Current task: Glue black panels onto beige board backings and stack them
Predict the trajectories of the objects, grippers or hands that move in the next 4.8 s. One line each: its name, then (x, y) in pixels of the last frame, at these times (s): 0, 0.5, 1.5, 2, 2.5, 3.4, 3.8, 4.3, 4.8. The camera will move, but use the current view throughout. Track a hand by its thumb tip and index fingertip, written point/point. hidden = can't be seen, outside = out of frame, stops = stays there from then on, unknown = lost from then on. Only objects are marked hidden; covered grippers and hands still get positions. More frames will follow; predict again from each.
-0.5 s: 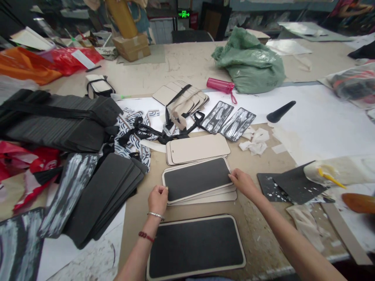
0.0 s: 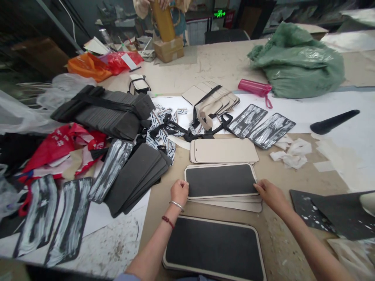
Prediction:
left hand: (187, 184)/(187, 187) (187, 184)/(186, 184) (191, 183)/(190, 183) (192, 179)/(191, 180) (195, 178)/(194, 175) (191, 179)/(190, 180) (193, 180)/(190, 180) (193, 180)/(191, 179) (183, 186)/(182, 181)
right hand: (256, 185)/(261, 190) (257, 185)/(258, 182) (258, 184)/(261, 184) (257, 186)/(263, 186) (259, 184)/(266, 186) (255, 187)/(258, 184) (254, 186)/(256, 185) (255, 186)/(256, 186) (268, 194)/(270, 193)

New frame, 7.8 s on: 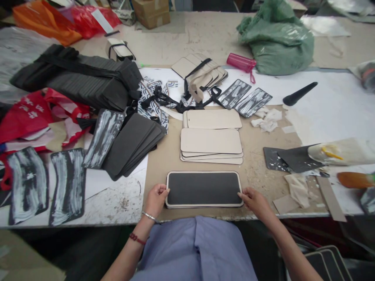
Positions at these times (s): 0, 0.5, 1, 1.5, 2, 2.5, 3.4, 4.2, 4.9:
black panel with glue-streaked side: (104, 138) (104, 138) (104, 138) (105, 138) (92, 137) (140, 143) (210, 141) stops
left hand: (169, 189)/(167, 190) (168, 189)/(166, 191) (146, 170)/(146, 170) (104, 160)/(101, 155) (78, 157)/(81, 154) (28, 137)/outside (183, 129)/(181, 128) (182, 138)/(181, 136) (184, 136)/(181, 133)
right hand: (238, 193)/(243, 198) (238, 192)/(243, 199) (239, 182)/(243, 186) (220, 159)/(222, 163) (218, 154)/(221, 159) (189, 147)/(186, 141) (239, 140)/(238, 138) stops

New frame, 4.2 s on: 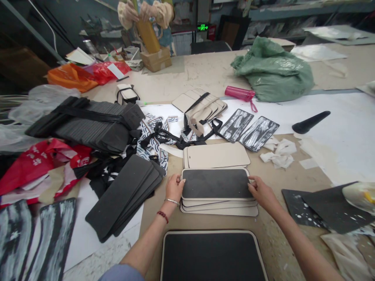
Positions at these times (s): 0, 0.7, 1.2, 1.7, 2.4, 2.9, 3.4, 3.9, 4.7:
black panel with glue-streaked side: (216, 183) (215, 183) (216, 183) (214, 184) (215, 184) (215, 184) (217, 182) (219, 179) (216, 244)
beige backing board: (216, 186) (216, 186) (216, 186) (214, 185) (216, 184) (216, 185) (218, 182) (219, 180) (216, 248)
right hand: (250, 185)/(248, 179) (251, 185)/(249, 178) (251, 185)/(249, 178) (251, 186)/(249, 177) (252, 187)/(250, 178) (253, 186)/(252, 185) (249, 181)/(244, 181) (256, 179)/(249, 176) (262, 247)/(253, 228)

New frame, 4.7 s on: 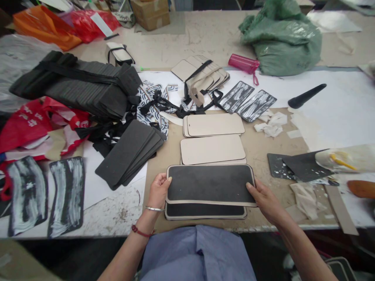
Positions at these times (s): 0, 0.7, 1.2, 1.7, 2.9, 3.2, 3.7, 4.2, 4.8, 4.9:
black panel with glue-streaked side: (211, 184) (207, 205) (203, 211) (198, 214) (210, 215) (209, 214) (210, 212) (209, 205) (206, 201) (207, 202)
beige backing board: (211, 185) (207, 207) (202, 212) (198, 216) (210, 217) (210, 216) (210, 214) (209, 206) (206, 202) (207, 203)
left hand: (174, 178)/(170, 177) (166, 198)/(164, 194) (160, 210)/(161, 203) (158, 208)/(161, 199) (174, 216)/(171, 208) (173, 217)/(170, 208) (172, 212)/(170, 204) (174, 204)/(171, 207) (174, 199)/(169, 203) (173, 199)/(169, 204)
right hand: (246, 184)/(240, 176) (243, 205)/(237, 196) (241, 211)/(237, 196) (238, 219)/(235, 210) (248, 214)/(239, 205) (247, 213)/(239, 205) (244, 211)/(237, 202) (242, 205)/(240, 204) (243, 201)/(245, 207) (243, 200)/(245, 206)

